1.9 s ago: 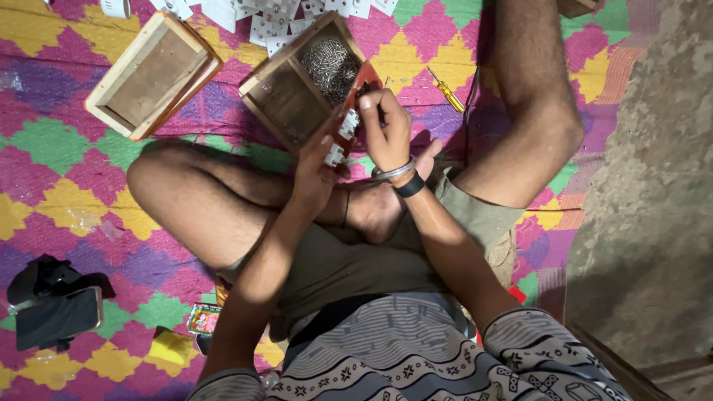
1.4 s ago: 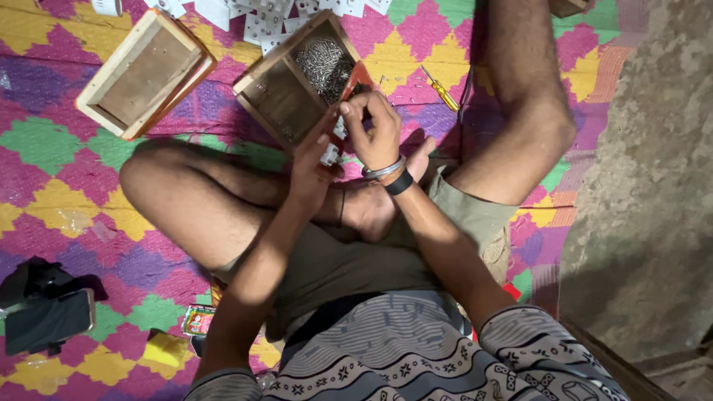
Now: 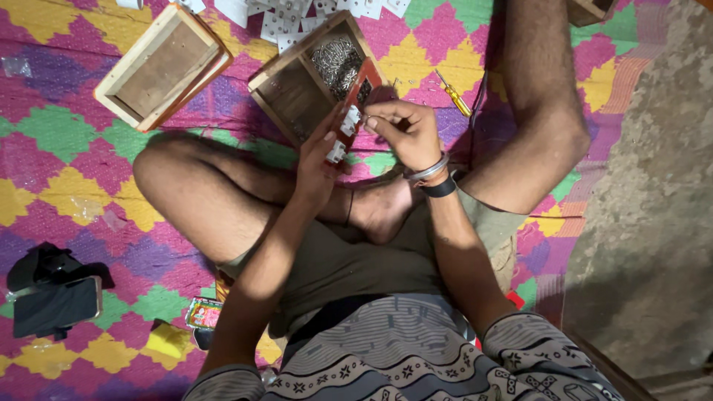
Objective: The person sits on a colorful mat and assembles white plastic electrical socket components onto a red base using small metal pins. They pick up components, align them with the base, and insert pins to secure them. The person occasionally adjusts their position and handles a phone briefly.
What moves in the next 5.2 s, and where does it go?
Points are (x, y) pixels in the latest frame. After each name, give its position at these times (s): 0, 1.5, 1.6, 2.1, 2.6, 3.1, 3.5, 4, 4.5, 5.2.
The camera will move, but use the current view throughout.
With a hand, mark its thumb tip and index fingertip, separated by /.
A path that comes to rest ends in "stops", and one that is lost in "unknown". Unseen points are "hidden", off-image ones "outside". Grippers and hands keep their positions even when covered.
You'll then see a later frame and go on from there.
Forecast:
left hand: (332, 134)/(340, 105) (339, 139)/(347, 110) (338, 138)/(347, 110) (338, 140)/(347, 112) (340, 141)/(350, 114) (339, 139)/(346, 111) (340, 141)/(345, 111) (338, 141)/(345, 113) (344, 144)/(348, 114) (347, 142)/(350, 115)
right hand: (372, 121)/(370, 111) (366, 117)/(365, 112) (365, 116)/(366, 111) (360, 113)/(365, 112) (369, 105)/(375, 108) (360, 111)/(365, 115) (356, 119)/(361, 118) (356, 118)/(360, 118) (357, 113)/(365, 118) (358, 108)/(369, 116)

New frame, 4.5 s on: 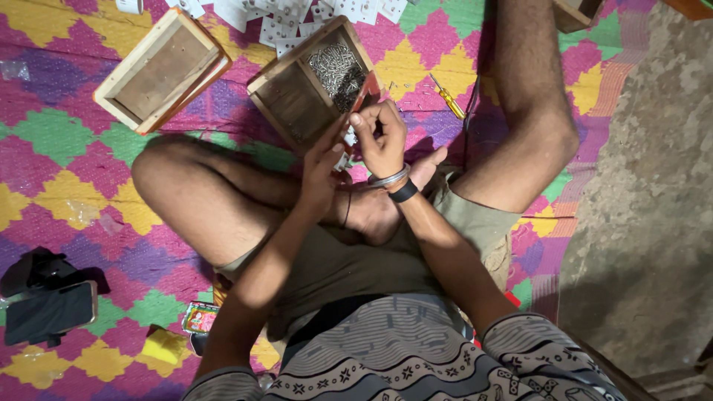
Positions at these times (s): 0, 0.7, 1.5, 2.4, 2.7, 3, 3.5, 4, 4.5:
right hand: (354, 116)/(362, 121) (354, 112)/(365, 120) (353, 115)/(358, 117) (349, 119)/(354, 118) (358, 130)/(358, 127) (360, 131)/(364, 127) (361, 131)/(365, 130) (363, 136)/(366, 131) (362, 130)/(368, 130)

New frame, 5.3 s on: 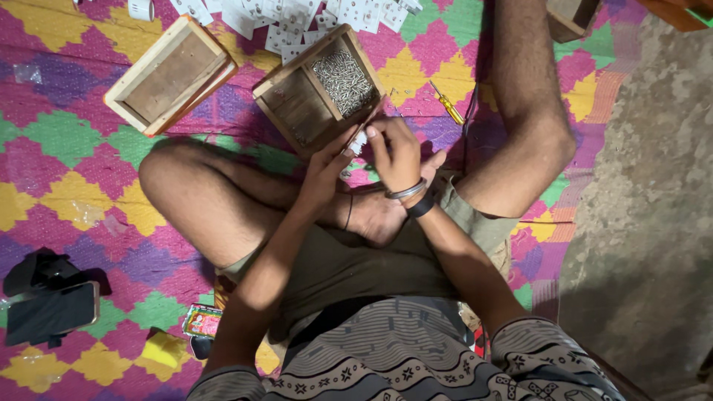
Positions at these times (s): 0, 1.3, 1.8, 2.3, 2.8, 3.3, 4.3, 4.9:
red base plate with white sockets: (358, 137) (357, 134) (358, 135) (359, 135) (356, 132) (361, 134) (343, 130) (344, 128)
left hand: (352, 153)/(357, 131) (341, 149)/(350, 125) (344, 151)/(353, 126) (343, 150)/(353, 128) (339, 146)/(349, 125) (345, 148)/(355, 127) (327, 147)/(332, 118) (324, 139)/(335, 116)
right hand: (370, 132)/(374, 131) (371, 143)/(373, 134) (365, 148)/(366, 141) (361, 147)/(362, 141) (357, 144)/(359, 136) (360, 135)/(369, 130) (419, 144)/(429, 137) (404, 134)/(407, 131)

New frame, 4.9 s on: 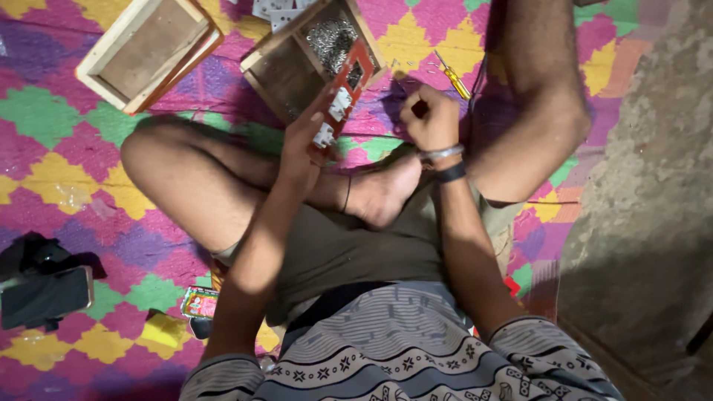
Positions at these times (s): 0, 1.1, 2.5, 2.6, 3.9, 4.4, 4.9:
red base plate with white sockets: (341, 102) (359, 113) (347, 118) (342, 117) outside (28, 338) (10, 338)
left hand: (319, 114)/(331, 88) (342, 129)/(352, 100) (330, 127)/(343, 103) (322, 127)/(336, 103) outside (32, 394)/(15, 341) (12, 396)/outside
right hand: (405, 108)/(408, 105) (370, 106)/(369, 106) (357, 109)/(356, 108) (350, 111)/(351, 108) (377, 74)/(380, 65) (376, 116)/(369, 106) (392, 135)/(383, 125)

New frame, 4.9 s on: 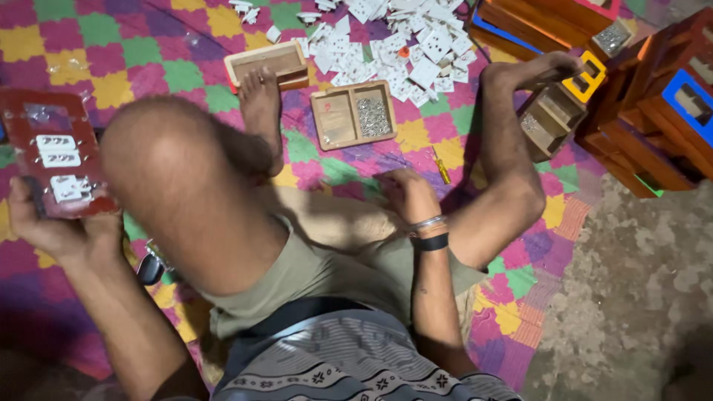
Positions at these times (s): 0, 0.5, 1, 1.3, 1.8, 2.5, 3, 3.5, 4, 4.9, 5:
red base plate with white sockets: (56, 153) (80, 130) (137, 129) (169, 129) (185, 121) (262, 118) (275, 122) (273, 120) (270, 128) (272, 113) (272, 117)
left hand: (12, 186)/(40, 151) (91, 197)/(113, 188) (219, 218)/(236, 215) (236, 181)/(253, 180) (274, 126)/(291, 127) (270, 125)/(286, 127) (273, 134)/(275, 132) (245, 128)/(270, 119) (245, 137)/(261, 128) (249, 115)/(269, 101) (250, 119)/(270, 107)
right hand: (388, 187)/(384, 177) (451, 202)/(456, 181) (421, 211)/(421, 192) (376, 205)/(378, 187) (348, 212)/(350, 201) (358, 177)/(358, 174) (365, 181)/(369, 180) (368, 177)/(373, 178) (388, 134)/(398, 122) (371, 144)/(393, 112) (371, 144)/(394, 112)

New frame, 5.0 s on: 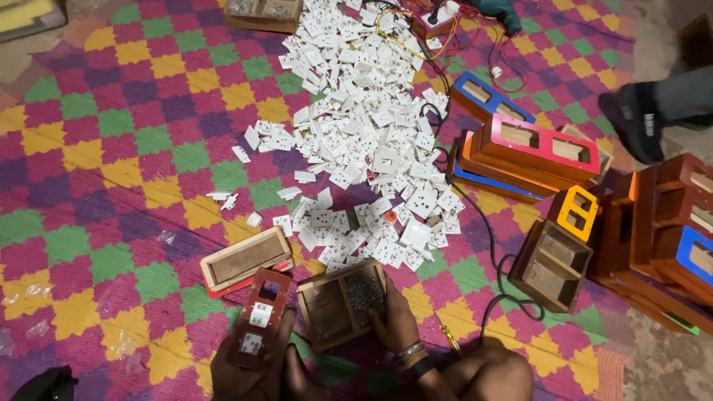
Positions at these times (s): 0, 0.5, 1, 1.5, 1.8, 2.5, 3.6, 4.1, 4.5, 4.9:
two-compartment wooden tray of metal pins: (344, 305) (344, 306) (346, 305) (346, 305) (346, 305) (345, 284) (342, 280) stops
left hand: (237, 329)/(258, 303) (235, 326)/(259, 303) (243, 324)/(263, 313) (238, 335)/(260, 318) (247, 334)/(268, 315) (235, 340)/(259, 320) (237, 343)/(261, 324) (237, 336)/(263, 317) (235, 339)/(255, 319) (237, 346)/(259, 327)
right hand: (371, 311)/(390, 274) (372, 311)/(389, 274) (368, 228)/(368, 211) (298, 120)/(304, 96) (365, 260)/(385, 237) (378, 283)/(389, 291) (380, 293)/(393, 281) (373, 272)/(394, 249) (405, 165)/(370, 125) (345, 175)/(333, 174)

